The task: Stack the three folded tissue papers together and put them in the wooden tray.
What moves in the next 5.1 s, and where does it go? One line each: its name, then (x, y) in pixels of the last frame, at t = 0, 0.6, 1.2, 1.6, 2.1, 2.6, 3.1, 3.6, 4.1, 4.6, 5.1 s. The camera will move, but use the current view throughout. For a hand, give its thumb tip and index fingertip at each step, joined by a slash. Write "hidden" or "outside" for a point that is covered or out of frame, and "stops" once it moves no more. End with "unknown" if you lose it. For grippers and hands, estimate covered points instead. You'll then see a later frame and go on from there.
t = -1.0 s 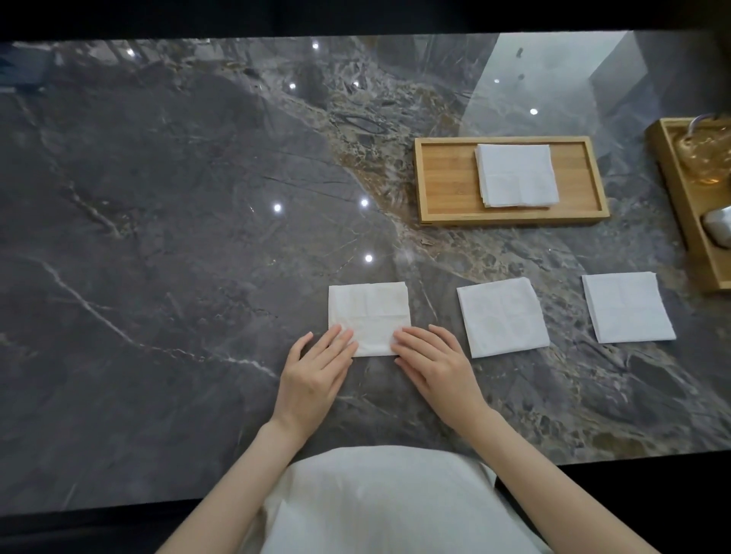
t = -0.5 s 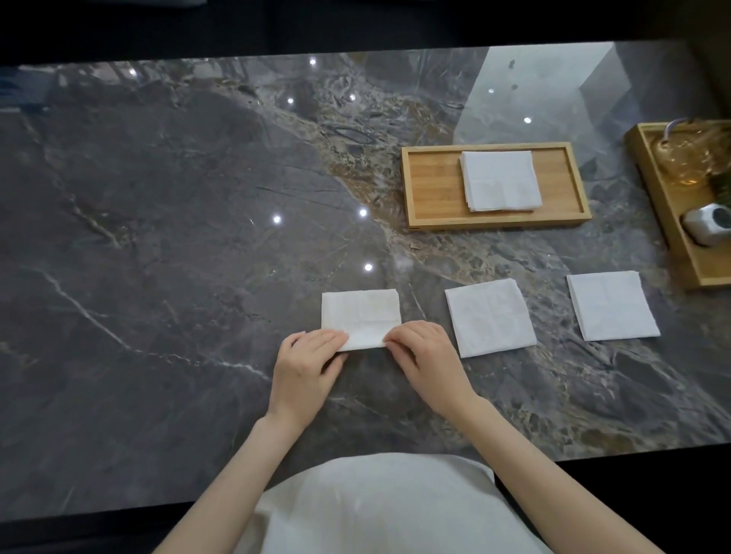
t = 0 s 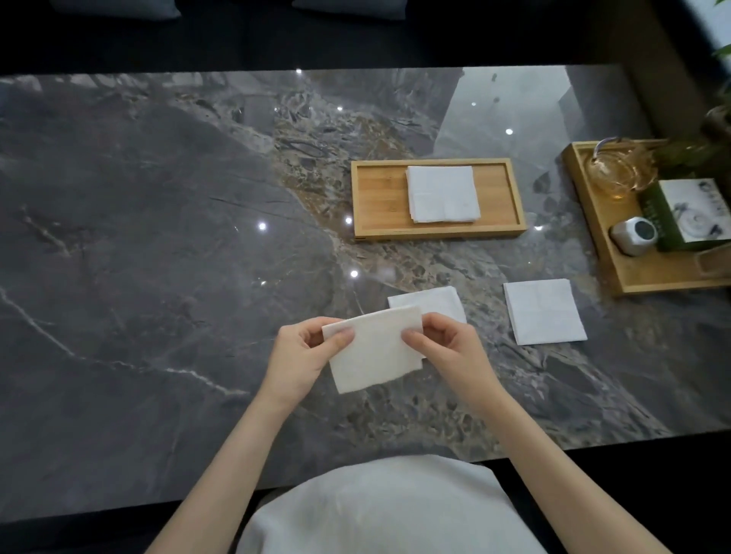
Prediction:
folded white tissue: (373, 348) (430, 324) (430, 323) (428, 324) (428, 326) (492, 315) (559, 311) (545, 311) (546, 312) (543, 314) (546, 303)
left hand: (351, 333)/(357, 329) (401, 318)/(403, 319) (400, 308)/(387, 313) (399, 314)/(385, 295) (399, 303)/(388, 299) (470, 295)/(458, 275) (529, 303)/(525, 303) (524, 300)/(513, 300) (526, 296)/(510, 268) (515, 295)/(504, 281) (537, 293)/(521, 291)
right hand: (402, 335)/(399, 335) (452, 304)/(455, 312) (457, 299)/(465, 293) (452, 308)/(452, 286) (451, 297)/(447, 291) (518, 297)/(526, 275) (581, 291)/(583, 293) (569, 288)/(565, 282) (571, 289)/(568, 260) (563, 291)/(556, 274) (565, 296)/(560, 283)

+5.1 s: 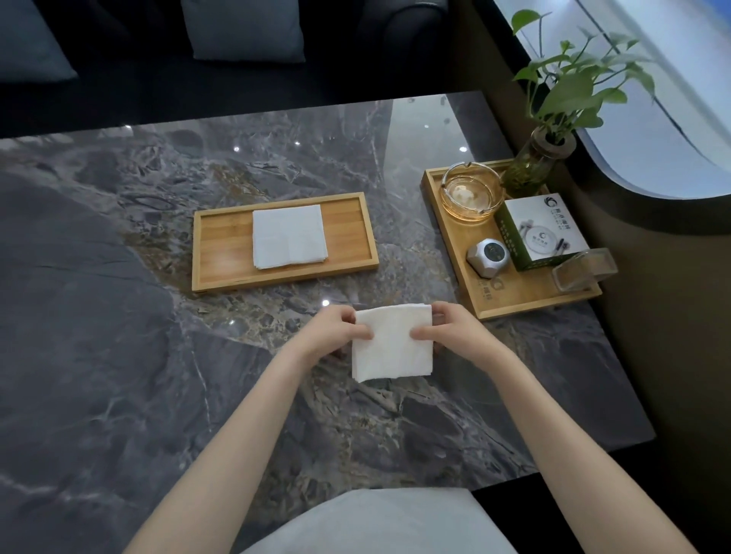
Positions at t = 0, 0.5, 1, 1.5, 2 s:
folded white tissue: (393, 342) (328, 265) (290, 228) (290, 234) (288, 225)
left hand: (375, 334)/(368, 332) (307, 268)/(308, 257) (266, 225)/(261, 221) (267, 226)/(255, 223) (285, 239)/(283, 216)
right hand: (409, 332)/(412, 317) (352, 246)/(349, 248) (312, 214)/(311, 214) (315, 216)/(317, 220) (301, 241)/(296, 223)

